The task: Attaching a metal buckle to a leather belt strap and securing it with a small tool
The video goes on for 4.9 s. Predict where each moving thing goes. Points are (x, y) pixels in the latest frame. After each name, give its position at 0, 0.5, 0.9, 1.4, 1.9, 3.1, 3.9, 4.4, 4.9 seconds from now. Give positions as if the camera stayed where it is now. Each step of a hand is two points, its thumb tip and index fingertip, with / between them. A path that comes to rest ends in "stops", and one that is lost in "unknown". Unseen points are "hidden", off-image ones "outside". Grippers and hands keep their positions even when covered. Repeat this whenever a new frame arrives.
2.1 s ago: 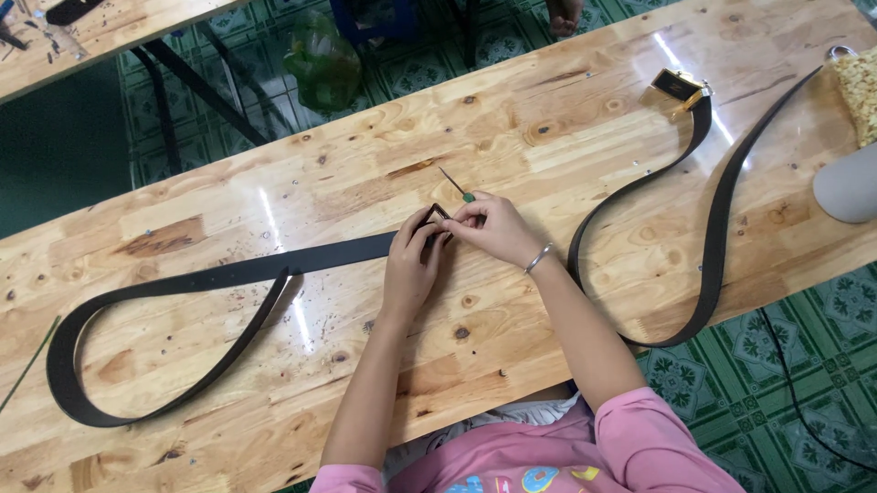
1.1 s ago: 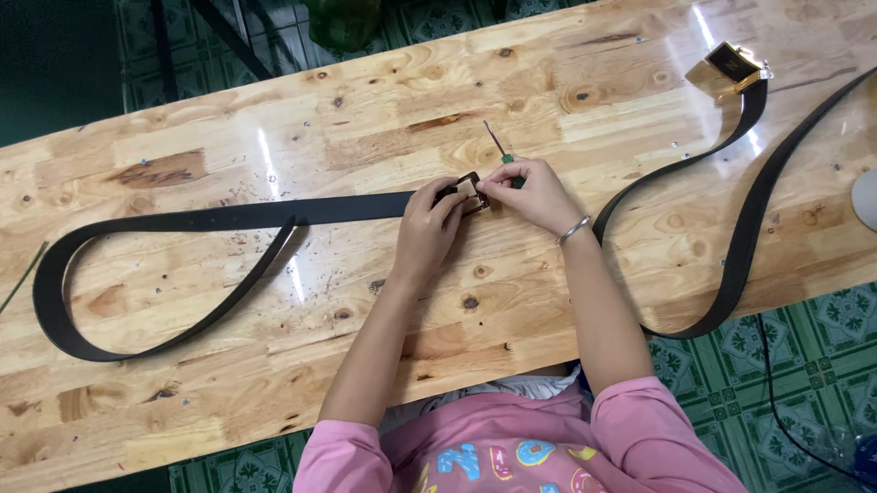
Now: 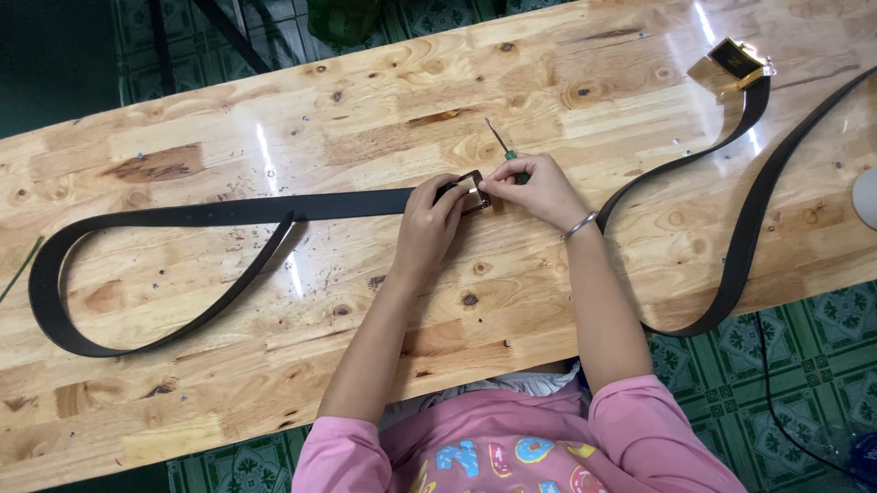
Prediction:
black leather belt with silver pin buckle: (93, 223) (95, 223) (94, 223) (120, 221) (164, 202) (148, 207) stops
small green-handled screwdriver: (507, 151) (502, 157) (494, 161) (532, 133) (556, 150) (516, 132) (448, 174) (449, 171) (505, 134)
left hand: (461, 196)/(465, 189) (463, 196)/(464, 191) (460, 194)/(462, 189) (474, 199)/(448, 161) (465, 194)/(442, 156) (477, 207)/(451, 168) (462, 231)/(423, 178) (456, 201)/(440, 177) (474, 209)/(451, 168)
right hand: (486, 192)/(484, 184) (484, 191)/(482, 191) (478, 189)/(473, 193) (508, 150)/(502, 150) (565, 111)/(552, 121) (521, 144)/(511, 155) (447, 195)/(440, 204) (452, 189)/(440, 194) (493, 153)/(488, 162)

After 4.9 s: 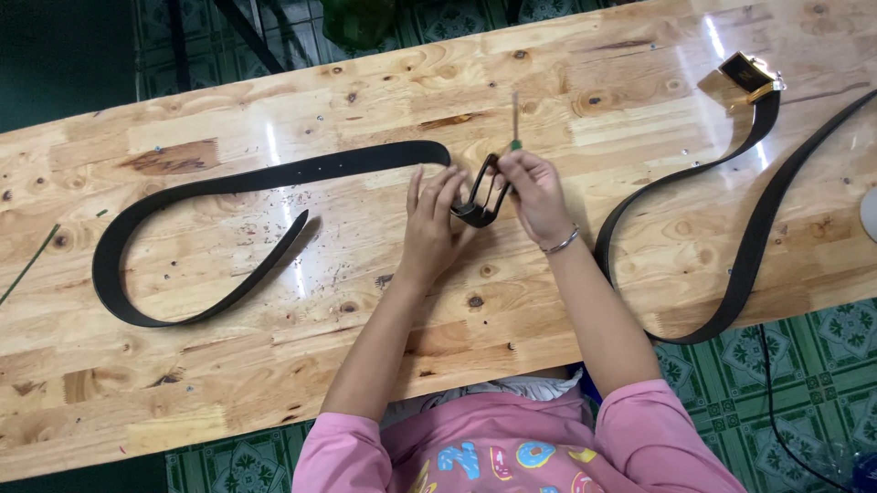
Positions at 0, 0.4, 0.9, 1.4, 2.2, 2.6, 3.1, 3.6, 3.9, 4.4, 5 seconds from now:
black leather belt with silver pin buckle: (159, 200) (182, 193) (207, 187) (218, 194) (254, 190) (249, 187) (283, 205) (270, 211) (254, 217) (258, 215) (272, 227)
small green-handled screwdriver: (515, 138) (567, 142) (619, 118) (640, 139) (640, 141) (650, 123) (657, 135) (545, 129) stops
left hand: (482, 212)/(461, 170) (494, 219)/(482, 209) (392, 175)/(400, 161) (353, 189)/(317, 161) (62, 376)/(52, 367) (198, 206)/(174, 178) (196, 267)/(200, 224) (199, 268)/(203, 227) (98, 318)/(5, 298) outside (79, 357)/(38, 341)
right hand: (503, 157)/(498, 166) (574, 115)/(567, 121) (603, 103)/(597, 107) (638, 116)/(631, 112) (635, 117)/(629, 114) (615, 109)/(620, 115) (622, 131)/(640, 115) (519, 155)/(522, 128) (512, 160)/(516, 135) stops

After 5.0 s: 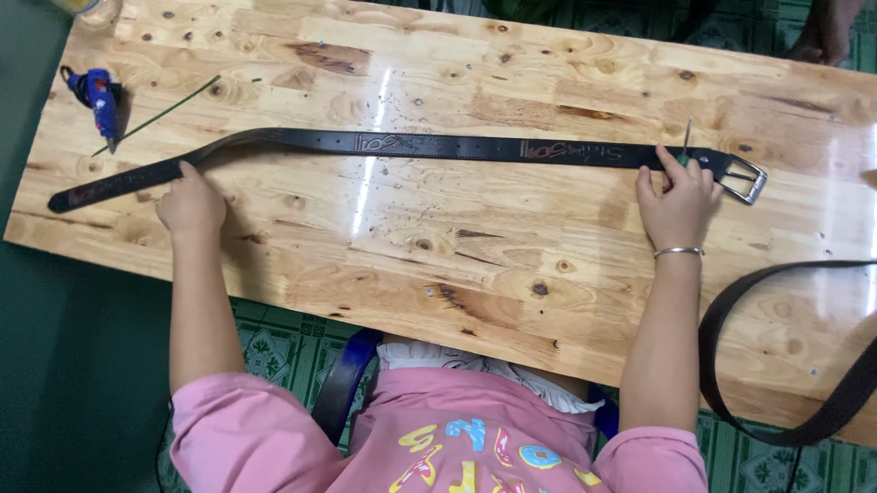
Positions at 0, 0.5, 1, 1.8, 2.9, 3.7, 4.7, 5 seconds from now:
black leather belt with silver pin buckle: (397, 145) (399, 146) (426, 156) (462, 165) (404, 205) (407, 198) stops
small green-handled screwdriver: (684, 155) (687, 161) (735, 174) (829, 197) (816, 187) (777, 165) (719, 170) (714, 163)
left hand: (202, 189)/(179, 163) (291, 115)/(238, 111) (329, 166)/(251, 147) (539, 169)/(531, 139) (514, 184)/(570, 179) (672, 214)/(668, 183) stops
right hand: (645, 169)/(656, 147) (644, 177)/(659, 152) (643, 184)/(657, 155) (779, 170)/(812, 166) (747, 172)/(787, 156) (779, 156)/(750, 150) (712, 160)/(703, 178) (694, 163)/(748, 129)

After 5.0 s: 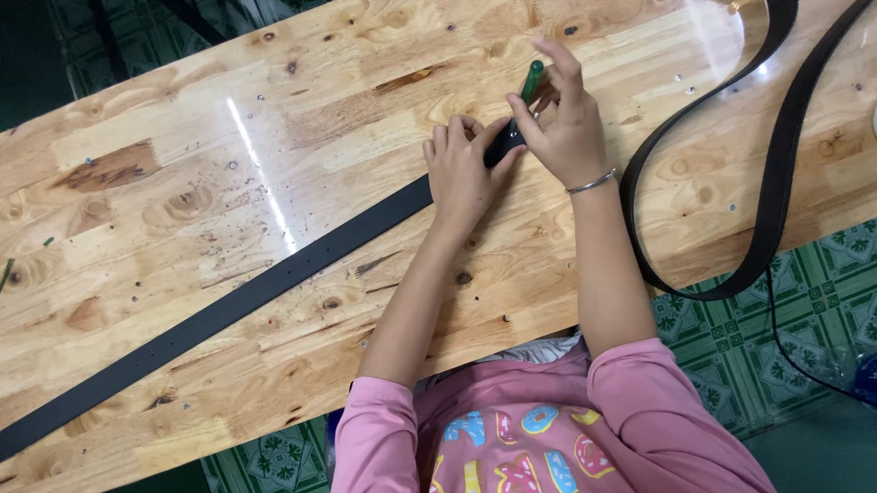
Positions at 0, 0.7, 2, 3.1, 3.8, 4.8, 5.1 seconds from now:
small green-handled screwdriver: (528, 90) (523, 108) (532, 102) (537, 104) (561, 107) (537, 114) (538, 116)
right hand: (513, 96)/(535, 44) (531, 79)/(534, 81) (539, 70)/(555, 46) (536, 79)/(530, 75) (544, 73)/(545, 60) (544, 77)/(558, 88) (550, 71)/(561, 89)

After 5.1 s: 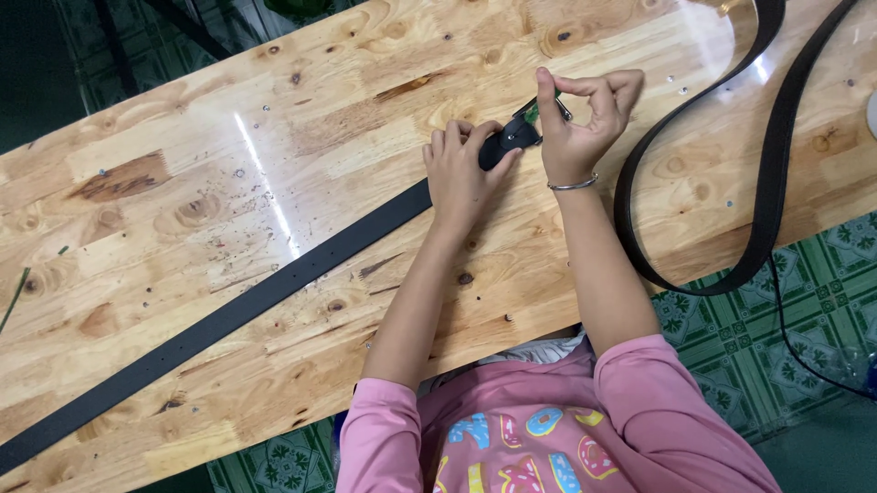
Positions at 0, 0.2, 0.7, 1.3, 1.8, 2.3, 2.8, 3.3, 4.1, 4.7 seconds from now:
small green-handled screwdriver: (533, 114) (531, 116) (533, 126) hidden hidden hidden (514, 112) (531, 96) (531, 100) (536, 93)
left hand: (518, 150)/(497, 129) (519, 151)/(497, 129) (510, 151)/(496, 130) (515, 153)/(496, 129) (515, 153)/(497, 130) (516, 152)/(496, 129) (519, 152)/(492, 126) (512, 145)/(485, 119) (468, 135)/(476, 129) (463, 134)/(471, 128)
right hand: (544, 70)/(555, 87) (542, 72)/(553, 96) (514, 92)/(524, 111) (520, 85)/(532, 99) (518, 84)/(531, 101) (519, 86)/(532, 100) (508, 87)/(509, 91) (526, 77)/(529, 64) (521, 81)/(539, 62) (534, 73)/(541, 56)

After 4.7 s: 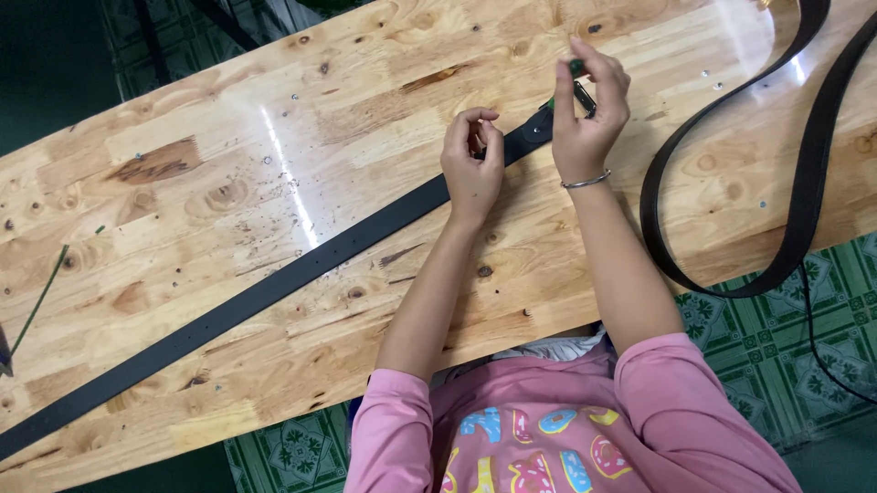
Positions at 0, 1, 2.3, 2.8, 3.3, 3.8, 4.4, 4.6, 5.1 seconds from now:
left hand: (488, 126)/(496, 120) (489, 126)/(497, 121) (489, 125)/(498, 122) (541, 140)/(525, 121) (543, 142)/(527, 122) (545, 142)/(529, 124) (545, 140)/(529, 121) (546, 136)/(529, 118) (547, 132)/(527, 115)
right hand: (563, 65)/(571, 47) (570, 68)/(560, 51) (558, 63)/(582, 34) (564, 72)/(553, 52) (566, 68)/(561, 42) (562, 69)/(554, 46) (551, 72)/(555, 55) (559, 69)/(547, 45) (562, 59)/(551, 37)

